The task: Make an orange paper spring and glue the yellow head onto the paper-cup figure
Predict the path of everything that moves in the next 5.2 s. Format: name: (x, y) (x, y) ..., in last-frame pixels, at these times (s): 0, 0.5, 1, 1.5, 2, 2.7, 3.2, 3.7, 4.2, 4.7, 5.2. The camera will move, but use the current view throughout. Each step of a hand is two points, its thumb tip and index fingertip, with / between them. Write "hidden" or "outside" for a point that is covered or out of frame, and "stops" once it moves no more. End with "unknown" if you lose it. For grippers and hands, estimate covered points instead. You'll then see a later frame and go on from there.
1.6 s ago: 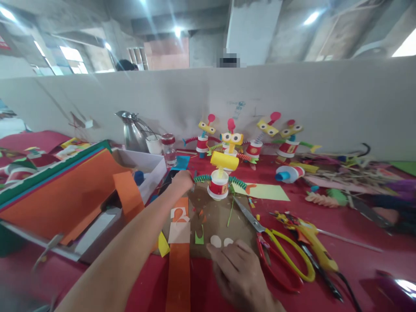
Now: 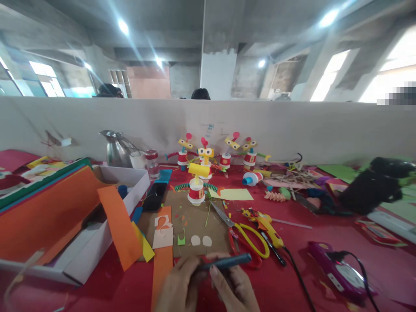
yellow hot glue gun: (266, 225) (266, 225) hidden hidden hidden hidden (270, 227) (271, 213) (253, 203) (234, 199) (230, 197)
blue-gray pen: (228, 262) (202, 219) stops
left hand: (197, 267)/(206, 266) (189, 218)/(191, 219) (191, 196)/(197, 185) (192, 203)/(201, 186) (190, 196)/(193, 184) (185, 161)/(185, 149) (178, 158)/(173, 151) (170, 181)/(166, 171) (198, 166)/(203, 156) (188, 161)/(192, 155) (198, 171)/(201, 162)
right hand: (213, 264)/(208, 258) (218, 199)/(215, 192) (198, 167)/(193, 163) (196, 176)/(188, 173) (198, 173)/(188, 166) (217, 215)/(205, 213) (273, 239)/(268, 230) (268, 221)/(270, 222) (247, 205)/(246, 208) (223, 205)/(226, 213) unknown

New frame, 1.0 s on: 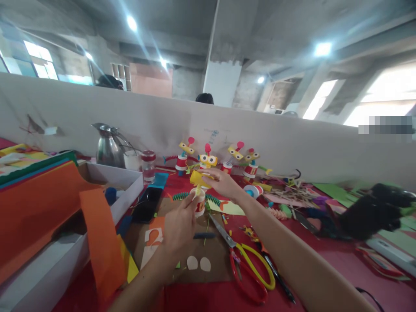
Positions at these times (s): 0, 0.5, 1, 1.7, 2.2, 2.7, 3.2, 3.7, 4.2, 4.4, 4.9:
yellow hot glue gun: hidden hidden hidden hidden (274, 250) (276, 234) (265, 226) (243, 219) (239, 215) (237, 214) (235, 214)
left hand: (191, 209)/(199, 196) (192, 217)/(203, 197) (190, 208)/(195, 195) (189, 168)/(190, 154) (182, 165)/(176, 156) (170, 191)/(166, 177) (203, 175)/(209, 164) (193, 169)/(197, 162) (202, 180)/(206, 170) (200, 179)/(204, 173) (199, 179)/(202, 174)
right hand: (202, 176)/(197, 171) (198, 186)/(190, 182) (202, 183)/(191, 174) (226, 239)/(212, 236) (281, 268)/(275, 255) (275, 245)/(276, 245) (262, 230)/(258, 232) (232, 226)/(234, 236) unknown

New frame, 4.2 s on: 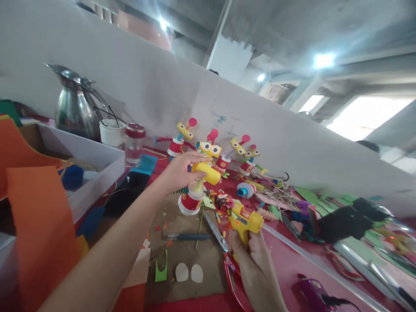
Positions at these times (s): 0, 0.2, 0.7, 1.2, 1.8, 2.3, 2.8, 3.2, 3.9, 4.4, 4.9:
yellow hot glue gun: (246, 222) (241, 219) (237, 218) (234, 216) (231, 217) (225, 222) (221, 220) (215, 221) (216, 222) (221, 224) (231, 224)
left hand: (207, 174)/(215, 162) (205, 172)/(210, 164) (204, 171)/(207, 165) (201, 172)/(203, 164) stops

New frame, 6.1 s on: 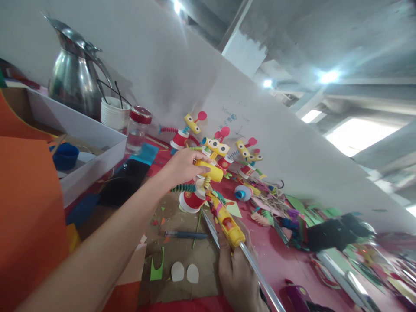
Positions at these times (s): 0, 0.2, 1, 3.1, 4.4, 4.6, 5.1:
paper-cup figure with yellow tube head: (198, 191) (198, 191) (198, 191) (209, 195) (203, 188) stops
yellow hot glue gun: (228, 223) (227, 223) (239, 225) (274, 251) stops
left hand: (209, 170)/(212, 163) (209, 170)/(212, 163) (210, 170)/(213, 163) (213, 182)/(222, 170) (205, 203)/(194, 196) stops
right hand: (221, 244)/(218, 230) (220, 242)/(219, 226) (228, 238)/(226, 227) (267, 221)/(266, 216) (215, 182)/(210, 163) (217, 183)/(212, 165) (215, 186)/(210, 168)

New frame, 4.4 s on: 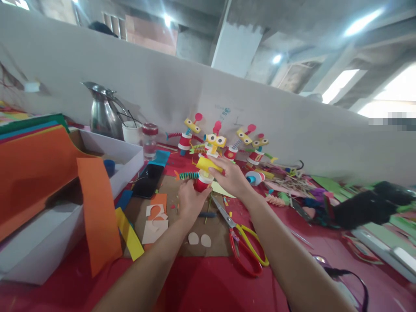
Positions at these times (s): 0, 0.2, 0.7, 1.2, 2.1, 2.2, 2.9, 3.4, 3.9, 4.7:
right hand: (211, 169)/(205, 155) (212, 170)/(207, 156) (212, 172)/(205, 159) (213, 171)/(206, 158) (211, 173)/(203, 161) (212, 172)/(204, 160) (212, 173)/(209, 160) (216, 177)/(225, 169) (223, 173)/(229, 170) (213, 173)/(208, 174)

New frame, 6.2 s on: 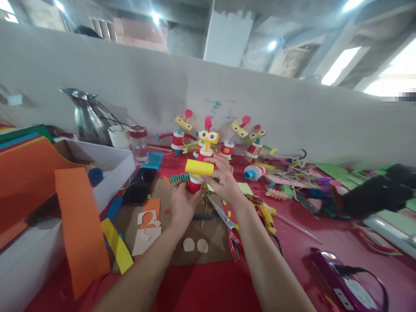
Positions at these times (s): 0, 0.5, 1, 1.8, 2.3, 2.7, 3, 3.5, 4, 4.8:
right hand: (203, 175)/(200, 179) (203, 174)/(199, 175) (203, 173)/(199, 176) (203, 173)/(199, 174) (202, 173)/(197, 172) (202, 174)/(198, 172) (206, 171)/(202, 166) (231, 153)/(225, 157) (226, 165)/(224, 163) (231, 165)/(230, 170)

